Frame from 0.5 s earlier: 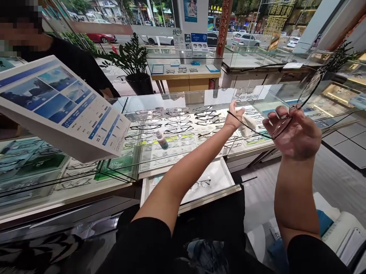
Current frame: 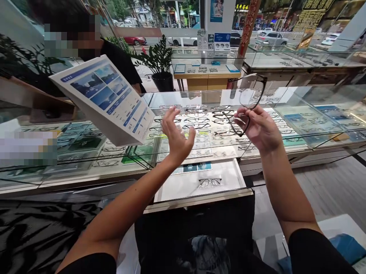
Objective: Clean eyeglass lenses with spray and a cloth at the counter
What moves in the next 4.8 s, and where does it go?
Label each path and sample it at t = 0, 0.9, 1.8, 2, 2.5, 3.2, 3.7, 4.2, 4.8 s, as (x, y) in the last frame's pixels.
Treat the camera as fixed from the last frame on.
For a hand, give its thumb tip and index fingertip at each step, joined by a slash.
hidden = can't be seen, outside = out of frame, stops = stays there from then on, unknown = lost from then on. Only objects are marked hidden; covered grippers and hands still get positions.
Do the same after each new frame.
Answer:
black-framed eyeglasses: (249, 107) (204, 128) (193, 140) (200, 134) (203, 131) (223, 115) (258, 111) (290, 106) (335, 106)
small spray bottle: (182, 134) (182, 138) (183, 141) (184, 140) (189, 143) (140, 142) (140, 140) stops
left hand: (194, 129)/(183, 111) (178, 124)/(187, 138) (187, 129)/(184, 143) (192, 135)/(185, 145) (197, 140)/(190, 148) (149, 144)/(144, 138) (151, 145)/(134, 133) (169, 144)/(153, 140) (272, 134)/(261, 123)
right hand: (248, 113)/(249, 114) (199, 131)/(206, 133) (189, 144)/(195, 146) (195, 136)/(201, 138) (199, 132)/(204, 134) (219, 116)/(223, 119) (259, 110)/(259, 114) (295, 106)/(290, 110) (339, 104)/(329, 108)

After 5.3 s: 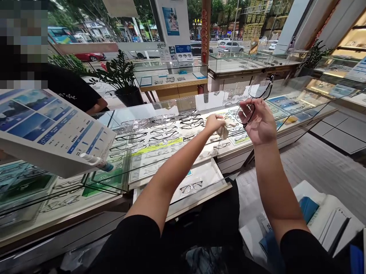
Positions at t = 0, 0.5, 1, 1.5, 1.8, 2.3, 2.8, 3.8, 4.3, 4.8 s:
black-framed eyeglasses: (257, 101) (217, 109) (162, 124) (171, 126) (166, 135) (164, 137) (164, 138) (156, 137) stops
beige cleaning cloth: (224, 127) (182, 141) (150, 158) (155, 148) (157, 159) (155, 160) (162, 160) (157, 156) stops
left hand: (224, 124)/(222, 119) (190, 127)/(184, 121) (147, 136)/(157, 141) (147, 137)/(151, 147) (150, 141)/(148, 152) (148, 145)/(149, 152) (159, 150)/(159, 146) (157, 151)/(161, 152) stops
right hand: (254, 99)/(254, 104) (213, 106)/(219, 112) (154, 125)/(166, 126) (165, 126)/(173, 128) (161, 135)/(167, 137) (158, 139)/(167, 140) (155, 141)/(167, 142) unknown

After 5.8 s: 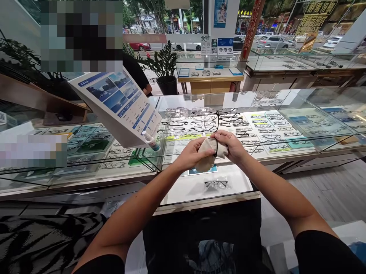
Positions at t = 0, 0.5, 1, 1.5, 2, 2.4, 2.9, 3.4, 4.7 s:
black-framed eyeglasses: (216, 134) (217, 134) (213, 138) (211, 142) stops
beige cleaning cloth: (209, 151) (211, 150) (201, 144) (202, 146) (200, 150) (201, 149) (203, 146) (198, 147) (200, 145)
left hand: (216, 151)/(214, 148) (211, 139)/(209, 150) (196, 128)/(200, 137) (202, 134)/(201, 140) (211, 145)/(204, 140) (206, 137)/(203, 137) (209, 140)/(207, 136) (207, 139)/(202, 140) (211, 144)/(206, 138)
right hand: (215, 135)/(213, 137) (215, 135)/(213, 138) (212, 140)/(211, 145) (210, 145)/(210, 148) (208, 147)/(207, 151) (208, 145)/(208, 149) (210, 143)/(209, 146) (206, 149)/(206, 154) (208, 146)/(207, 149)

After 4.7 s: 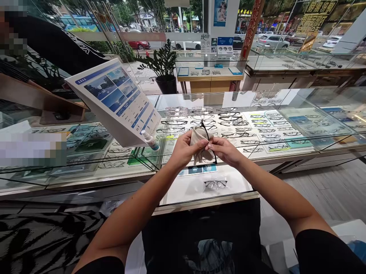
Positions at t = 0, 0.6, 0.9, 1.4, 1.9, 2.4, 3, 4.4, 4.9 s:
black-framed eyeglasses: (209, 142) (207, 141) (207, 142) (209, 141) (211, 140) (208, 142) (208, 143) (213, 135) (219, 131)
beige cleaning cloth: (200, 145) (197, 145) (198, 148) (201, 145) (202, 144) (200, 149) (198, 151) (203, 156) (207, 151)
left hand: (211, 144)/(205, 138) (208, 138)/(201, 139) (202, 133)/(198, 140) (210, 143)/(203, 136) (205, 138)/(203, 137) (202, 132)/(200, 140) (202, 131)/(200, 139) (216, 143)/(211, 144) (218, 146)/(213, 144)
right hand: (208, 145)/(207, 149) (206, 147)/(206, 152) (207, 147)/(207, 152) (208, 145)/(208, 148) (210, 143)/(210, 147) (207, 145)/(206, 149) (207, 145)/(207, 150) (212, 137)/(211, 139) (217, 131)/(217, 133)

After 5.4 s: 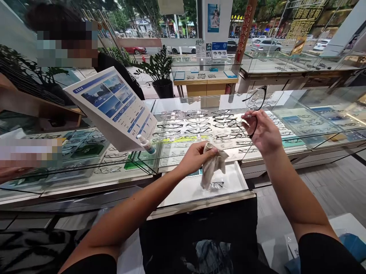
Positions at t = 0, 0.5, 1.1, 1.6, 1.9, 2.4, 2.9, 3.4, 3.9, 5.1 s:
black-framed eyeglasses: (255, 112) (315, 100) (272, 111) (224, 128) (221, 136) (212, 125) (213, 129) stops
beige cleaning cloth: (213, 163) (271, 132) hidden hidden hidden (258, 131) stops
left hand: (220, 149)/(213, 156) (268, 121)/(264, 119) (239, 129)/(239, 119) (211, 141)/(199, 118) (216, 145)/(204, 125) (206, 134)/(190, 118) (206, 135)/(191, 122) stops
right hand: (256, 111)/(255, 116) (314, 101)/(306, 108) (275, 113)/(270, 118) (224, 128)/(228, 132) (221, 137)/(226, 141) (228, 135)/(230, 113) (223, 137)/(229, 123) stops

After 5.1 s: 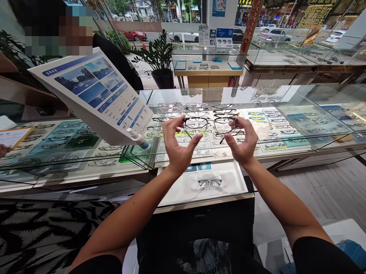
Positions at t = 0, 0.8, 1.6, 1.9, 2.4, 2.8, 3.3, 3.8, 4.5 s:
right hand: (224, 134)/(230, 118) (224, 135)/(230, 119) (224, 134)/(229, 119) (225, 134)/(232, 118) (223, 133)/(229, 117) (221, 134)/(231, 115) (221, 136)/(229, 116) (233, 125)/(227, 118) (234, 123)/(225, 121)

